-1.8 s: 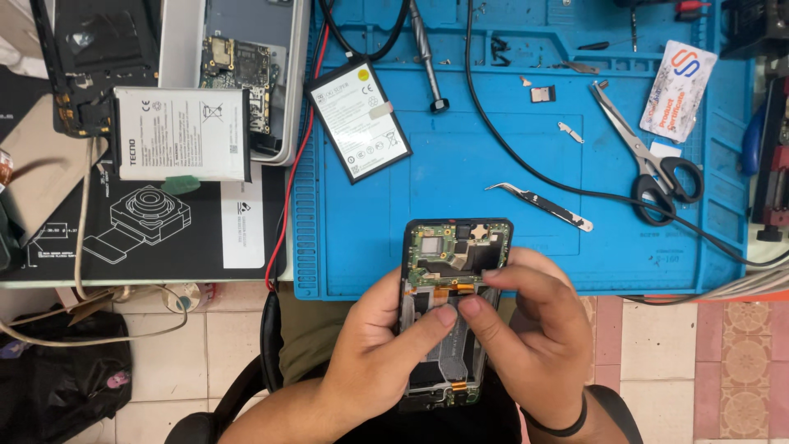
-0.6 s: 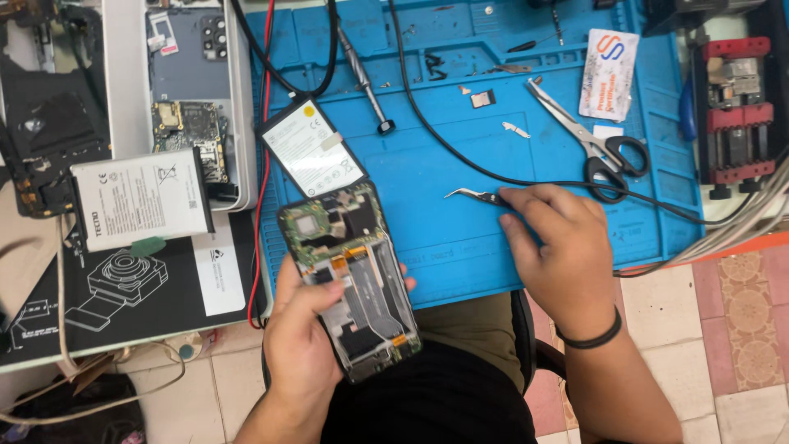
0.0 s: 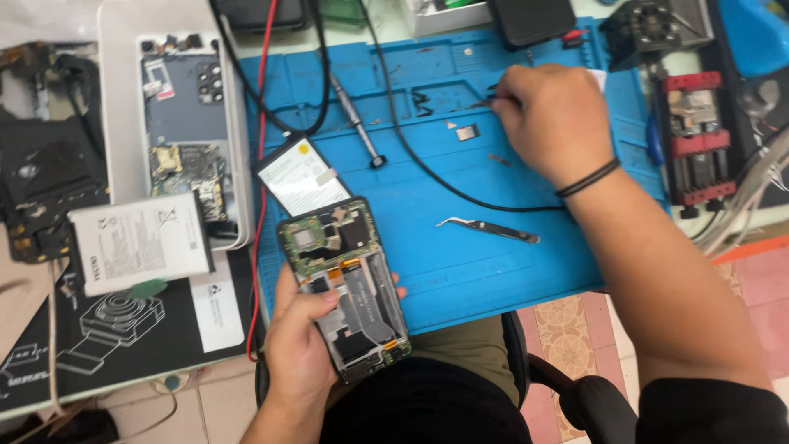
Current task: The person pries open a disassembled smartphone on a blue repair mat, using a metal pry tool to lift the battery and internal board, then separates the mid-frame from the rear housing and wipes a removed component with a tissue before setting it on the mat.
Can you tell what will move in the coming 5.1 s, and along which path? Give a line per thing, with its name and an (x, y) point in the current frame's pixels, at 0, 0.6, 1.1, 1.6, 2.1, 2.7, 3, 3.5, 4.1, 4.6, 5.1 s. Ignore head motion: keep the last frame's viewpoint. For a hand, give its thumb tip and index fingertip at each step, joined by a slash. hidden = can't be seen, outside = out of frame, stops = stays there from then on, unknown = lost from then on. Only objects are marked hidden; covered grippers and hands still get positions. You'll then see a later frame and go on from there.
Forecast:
opened smartphone chassis: (345, 290) (347, 287) (358, 287) (371, 325) (374, 334) (378, 331) (382, 329) (378, 346) (380, 349) (380, 343) (380, 352)
phone motherboard with copper shield: (327, 237) (335, 234) (345, 238) (360, 295) (367, 307) (373, 315) (380, 317) (372, 318) (368, 314) (373, 320) (371, 323)
small metal pry blade: (480, 104) (487, 91) (459, 153) (414, 255) (421, 270) (419, 277) (418, 276) (429, 286) (437, 286) (431, 282) (427, 290)
left hand: (327, 296)/(337, 239) (331, 294)/(349, 238) (348, 306)/(360, 244) (367, 366)/(373, 304) (373, 383)/(383, 318) (387, 383)/(382, 312) (392, 384)/(395, 319) (374, 396)/(387, 318) (367, 388)/(392, 307) (382, 402)/(387, 319) (373, 391)/(393, 314)
right hand: (496, 105)/(505, 99) (504, 96)/(513, 94) (480, 193)/(479, 178) (429, 272)/(439, 253) (434, 280)/(442, 264) (433, 286)/(440, 280) (426, 286)/(432, 282) (444, 301)/(445, 281) (455, 302)/(449, 281) (438, 293)/(446, 276) (446, 307)/(442, 287)

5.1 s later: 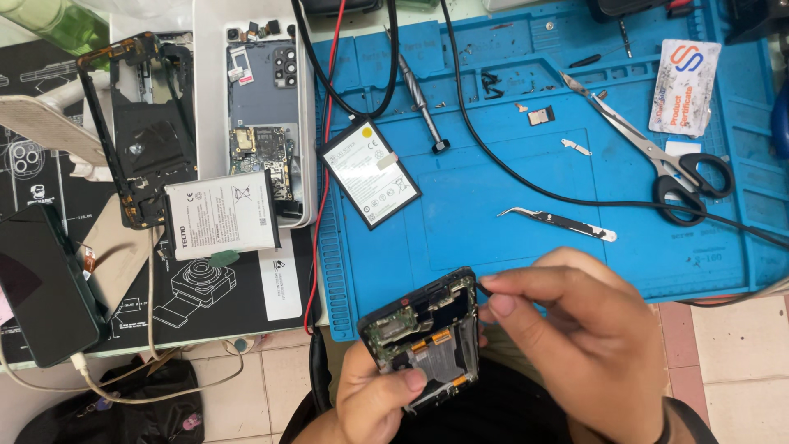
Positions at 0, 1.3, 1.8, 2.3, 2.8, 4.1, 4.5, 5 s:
opened smartphone chassis: (425, 342) (438, 344) (434, 339) (447, 336) (447, 339) (459, 358) (458, 360) (448, 347)
phone motherboard with copper shield: (419, 312) (434, 291) (431, 290) (443, 284) (443, 290) (478, 247) (485, 230) (515, 217)
small metal pry blade: (478, 286) (490, 278) (520, 245) hidden hidden hidden hidden hidden
left hand: (416, 379)/(441, 306) (444, 331)/(398, 255) (441, 323)/(415, 263) (455, 311)/(435, 262) (456, 317)/(426, 259) (473, 331)/(454, 268) (471, 339)/(443, 269) (458, 330)/(424, 261)
right hand: (498, 304)/(496, 283) (501, 289)/(500, 269) (533, 256)/(532, 245) (483, 326)/(480, 247) (479, 314)/(480, 253) (521, 241)/(510, 238) (545, 230)/(515, 228) (576, 247)/(543, 234)

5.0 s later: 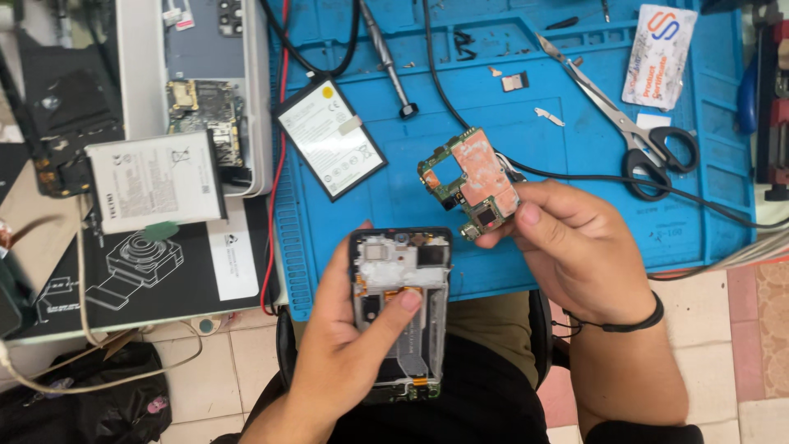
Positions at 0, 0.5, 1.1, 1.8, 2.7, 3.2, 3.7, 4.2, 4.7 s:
opened smartphone chassis: (399, 316) (378, 256) (390, 247) (391, 244) (381, 251) (385, 253) stops
phone motherboard with copper shield: (471, 183) (488, 174) (500, 170) (501, 171) (483, 185) (482, 200) (486, 207) stops
left hand: (410, 298)/(378, 228) (385, 245)/(345, 180) (399, 239)/(360, 174) (397, 227)/(363, 167) (388, 234)/(347, 175) (392, 235)/(351, 175) (396, 235)/(356, 175) stops
right hand: (530, 212)/(499, 200) (540, 207)/(512, 187) (551, 206)/(526, 190) (555, 203)/(523, 191) (543, 210)/(511, 192) (542, 216)/(511, 202) stops

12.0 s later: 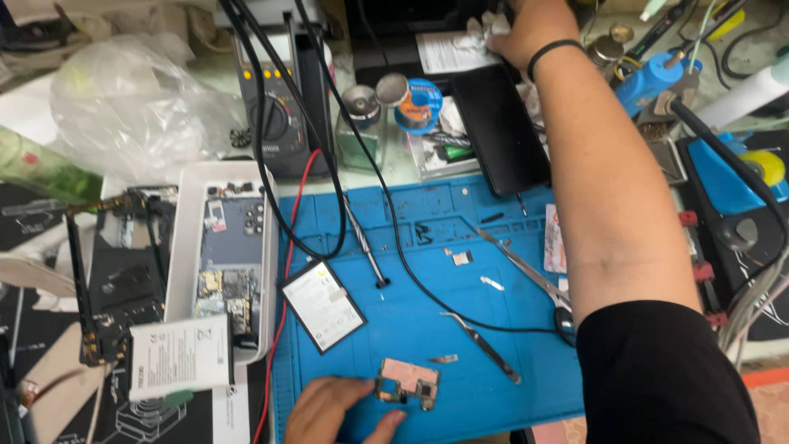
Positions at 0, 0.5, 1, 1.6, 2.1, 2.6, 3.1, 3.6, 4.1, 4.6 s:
phone motherboard with copper shield: (408, 384) (389, 409) (377, 435) (357, 413) (357, 409) (353, 415) (348, 405) (348, 409) (351, 418) (352, 416)
crumpled white tissue: hidden (494, 197) (444, 427) (395, 387) (396, 377) (387, 353) (406, 366) (398, 366) (397, 360) (421, 398)
left hand: (395, 413)/(368, 385) outside/(351, 410) outside/(338, 405) outside/(307, 389) outside/(316, 374) outside/(318, 372) (362, 442)/(315, 372) outside/(313, 375) stops

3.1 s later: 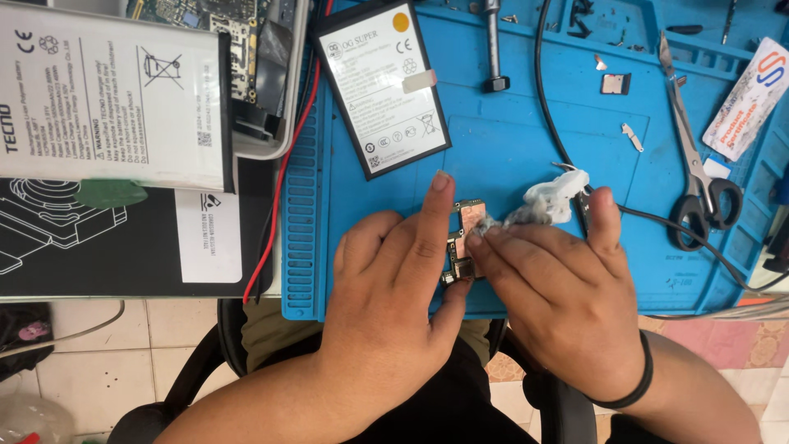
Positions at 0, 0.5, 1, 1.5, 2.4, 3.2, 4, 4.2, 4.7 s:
phone motherboard with copper shield: (467, 239) (466, 244) (468, 257) (470, 255) (474, 269) (487, 287) (485, 295) stops
crumpled white tissue: (542, 203) (534, 201) (545, 193) (546, 249) (577, 311) (553, 306) (554, 296) stops
left hand: (459, 285)/(439, 180) (458, 291)/(436, 185) (459, 293)/(437, 189) (463, 294)/(438, 192) (465, 305)/(453, 210) (473, 315)/(463, 239) (474, 320)/(458, 246) (475, 321)/(454, 247) (473, 319)/(450, 251)
right hand: (505, 263)/(476, 238) (494, 260)/(468, 243) (505, 239)/(485, 223) (524, 316)/(492, 297) (564, 310)/(573, 293) (548, 302)/(559, 282) (540, 281)/(556, 274) stops

